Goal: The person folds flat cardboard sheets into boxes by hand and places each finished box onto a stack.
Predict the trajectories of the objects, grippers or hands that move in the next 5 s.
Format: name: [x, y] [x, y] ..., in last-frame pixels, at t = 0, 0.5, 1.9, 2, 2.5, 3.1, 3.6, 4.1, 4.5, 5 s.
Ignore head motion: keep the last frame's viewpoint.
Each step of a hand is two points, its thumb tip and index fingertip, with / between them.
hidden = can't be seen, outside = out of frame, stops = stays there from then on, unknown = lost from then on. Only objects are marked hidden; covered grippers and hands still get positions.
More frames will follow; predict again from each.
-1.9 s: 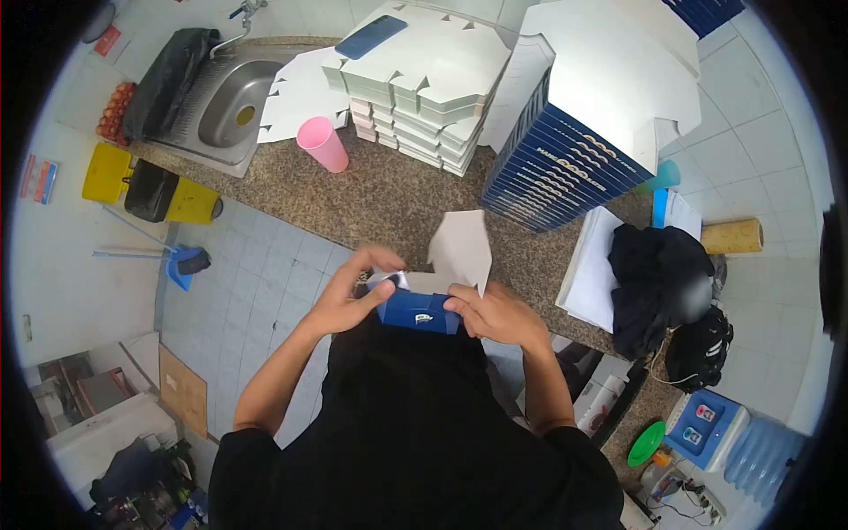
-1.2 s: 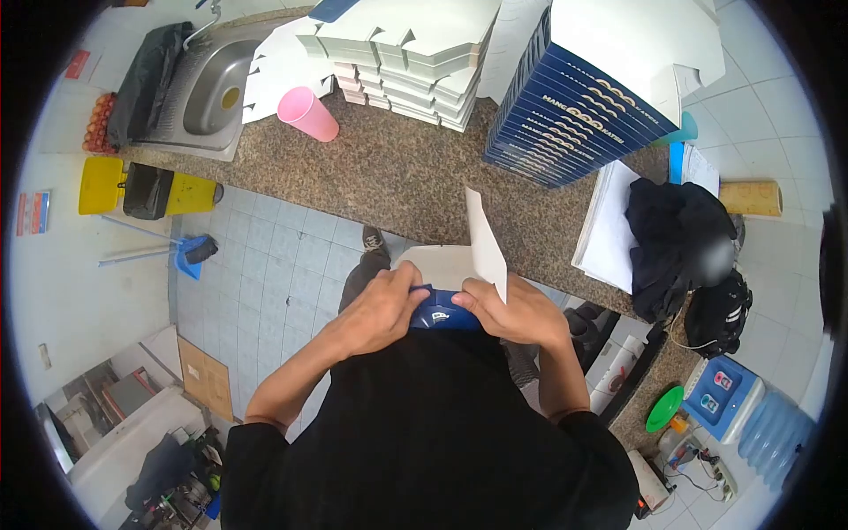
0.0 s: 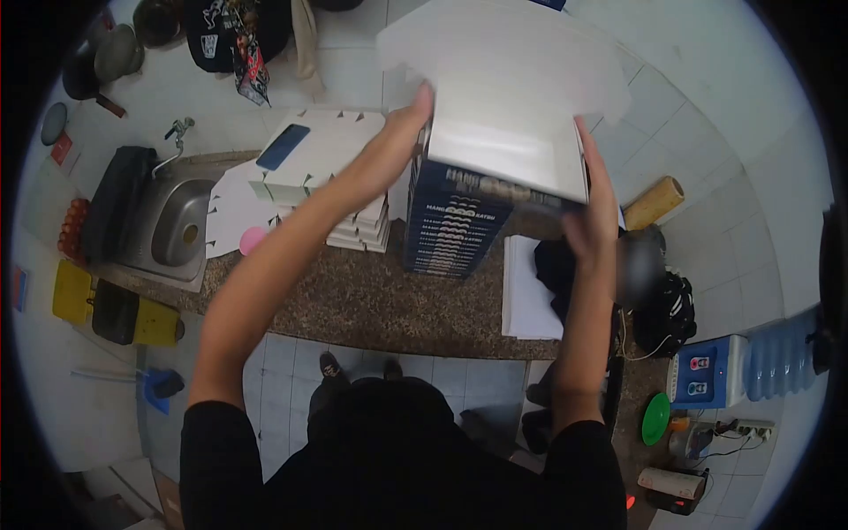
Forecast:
blue and white cardboard box: [506, 132] [476, 117] stops
blue and white cardboard box: [241, 208] [241, 208] [241, 208] [241, 208] [222, 208] [217, 175] [194, 354] [242, 350] [319, 372] [327, 347]
left hand: [436, 89]/[441, 97] [428, 105]/[436, 110] [426, 132]/[404, 126] [422, 124]/[390, 130] [233, 416]/[235, 424] [193, 392]/[196, 396] [178, 366]/[178, 358] [251, 366]/[256, 358] [304, 369]/[299, 342] [302, 337]/[301, 320]
right hand: [592, 141]/[570, 123] [532, 122]/[518, 127] [510, 100]/[532, 114] [417, 91]/[446, 106] [184, 237]/[198, 229] [194, 195]/[198, 194] [175, 340]/[178, 338] [270, 350]/[270, 339] [335, 375]/[325, 358] [355, 348]/[354, 339]

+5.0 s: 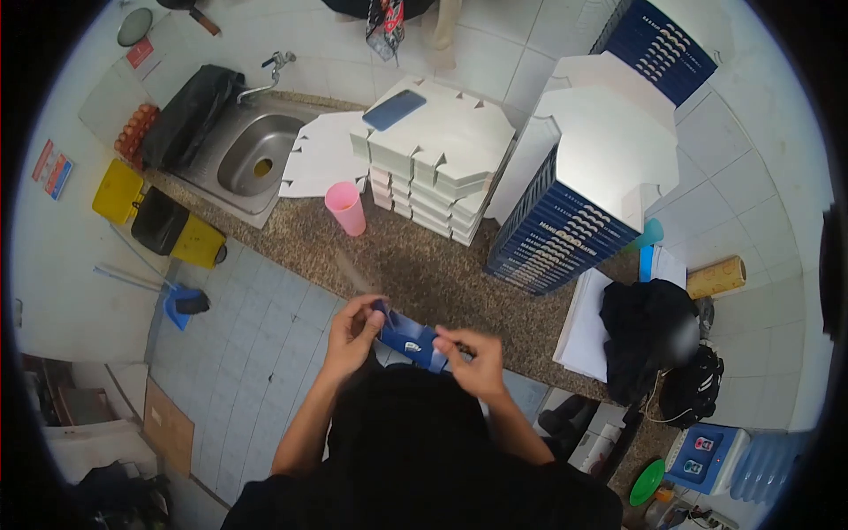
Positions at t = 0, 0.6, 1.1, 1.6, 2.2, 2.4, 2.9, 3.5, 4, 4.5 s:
blue and white cardboard box: [401, 331] [396, 319] [401, 308] [412, 334] [427, 378] [408, 369] [415, 367] [419, 371] [418, 373] [430, 366]
left hand: [384, 317]/[385, 298] [397, 322]/[387, 315] [405, 377]/[390, 335] [342, 351]/[379, 343] [397, 398]/[395, 395] [399, 378]/[409, 375] [401, 381]/[405, 352] [403, 381]/[398, 375] [408, 394]/[405, 382] [429, 390]/[420, 382]
right hand: [438, 344]/[438, 334] [443, 347]/[443, 339] [392, 377]/[393, 358] [472, 331]/[460, 311] [452, 388]/[448, 403] [423, 380]/[420, 372] [426, 382]/[428, 376] [418, 380]/[435, 381] [425, 386]/[438, 385] [439, 381]/[451, 374]

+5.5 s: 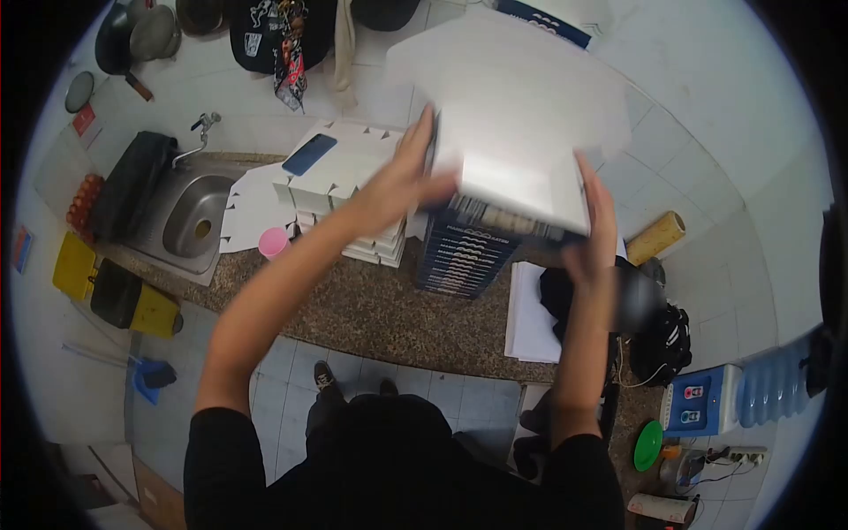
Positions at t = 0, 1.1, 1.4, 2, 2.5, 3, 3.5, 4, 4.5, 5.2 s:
blue and white cardboard box: [256, 208] [256, 208] [256, 208] [256, 208] [256, 208] [256, 208] [248, 207] [258, 197] [193, 358] [253, 367]
left hand: [458, 176]/[422, 109] [464, 121]/[455, 137] [465, 131]/[459, 139] [446, 157]/[438, 164] [452, 163]/[448, 166] [351, 276]/[343, 284] [267, 483]/[273, 486] [218, 423]/[224, 424] [185, 367]/[184, 348] [270, 375]/[276, 368]
right hand: [595, 176]/[574, 151] [545, 162]/[539, 162] [540, 162]/[546, 168] [543, 183]/[544, 190] [529, 180]/[541, 174] [415, 240]/[434, 237] [206, 237]/[221, 234] [242, 207]/[245, 209] [180, 352]/[186, 348] [286, 372]/[285, 362]

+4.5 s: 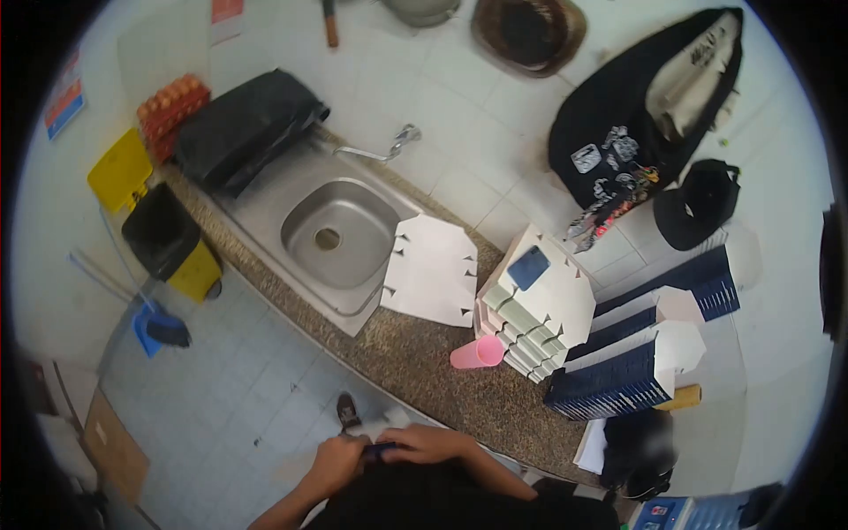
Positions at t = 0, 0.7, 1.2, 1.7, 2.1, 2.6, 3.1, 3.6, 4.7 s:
blue and white cardboard box: [371, 447] [489, 481] [571, 471] [570, 486] [568, 486] [557, 461] [576, 469] [580, 493] [586, 482]
left hand: [370, 462]/[366, 437] [499, 485]/[502, 479] [583, 487]/[582, 477] [571, 497]/[572, 490] [560, 488]/[559, 479] [530, 477]/[530, 462] [541, 469]/[543, 463] [560, 504]/[557, 502] [569, 489]/[564, 487]
right hand: [389, 456]/[388, 447] [523, 486]/[523, 478] [578, 477]/[577, 469] [572, 489]/[571, 484] [580, 489]/[577, 485] [605, 475]/[601, 472] [599, 460]/[593, 456] [583, 502]/[577, 509] [579, 484]/[575, 486]

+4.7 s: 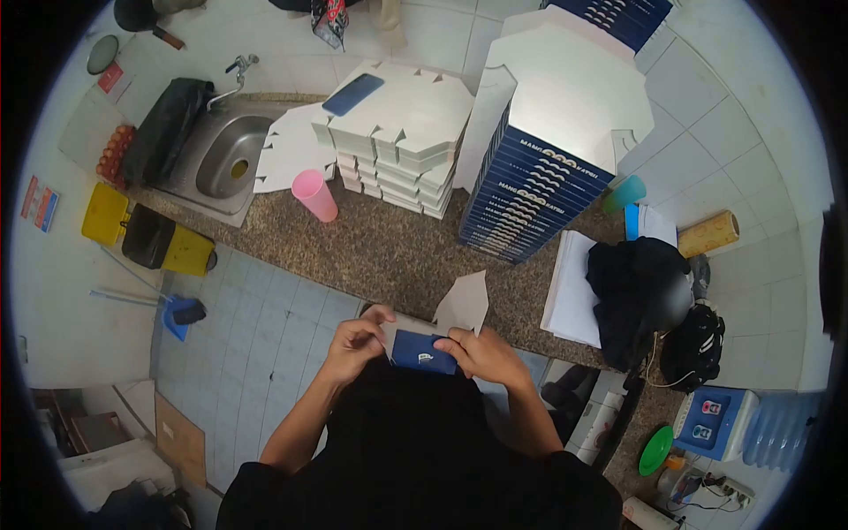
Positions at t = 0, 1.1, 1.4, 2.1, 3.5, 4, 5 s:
blue and white cardboard box: [431, 338] [480, 284] [540, 211] [582, 94] stops
blue and white cardboard box: [293, 148] [293, 148] [293, 148] [293, 148] [293, 148] [295, 144] [252, 295]
left hand: [385, 345]/[384, 343] [461, 351]/[408, 273] [486, 264]/[447, 158] [538, 64]/[539, 78] [299, 304]/[295, 314] [247, 401]/[251, 404] [261, 291]/[270, 297]
right hand: [439, 345]/[452, 353] [488, 357]/[520, 313] [551, 297]/[608, 233] [637, 116]/[620, 117] [219, 213]/[234, 212] [268, 161]/[285, 159] [290, 284]/[291, 281]

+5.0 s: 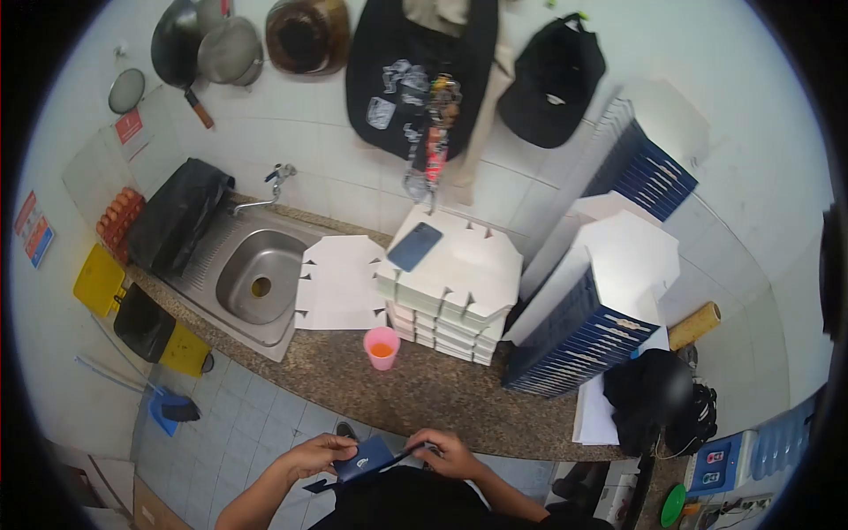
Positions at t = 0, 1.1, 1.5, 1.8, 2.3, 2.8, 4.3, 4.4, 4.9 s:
blue and white cardboard box: [364, 462] [536, 482] [527, 464] [533, 464] [532, 453] [500, 460] [504, 482] [507, 475] [514, 486]
left hand: [356, 451]/[363, 456] [540, 466]/[545, 453] [487, 450]/[478, 435] [515, 477]/[512, 470] [524, 496]/[512, 453] [455, 480]/[474, 467] [476, 487]/[472, 484] [450, 478]/[451, 475] [499, 499]/[494, 493]
right hand: [412, 453]/[407, 448] [529, 475]/[526, 469] [544, 469]/[543, 465] [538, 478]/[536, 472] [524, 476]/[521, 473] [542, 449]/[537, 452] [515, 483]/[517, 482] [516, 473]/[517, 476] [517, 499]/[516, 489]

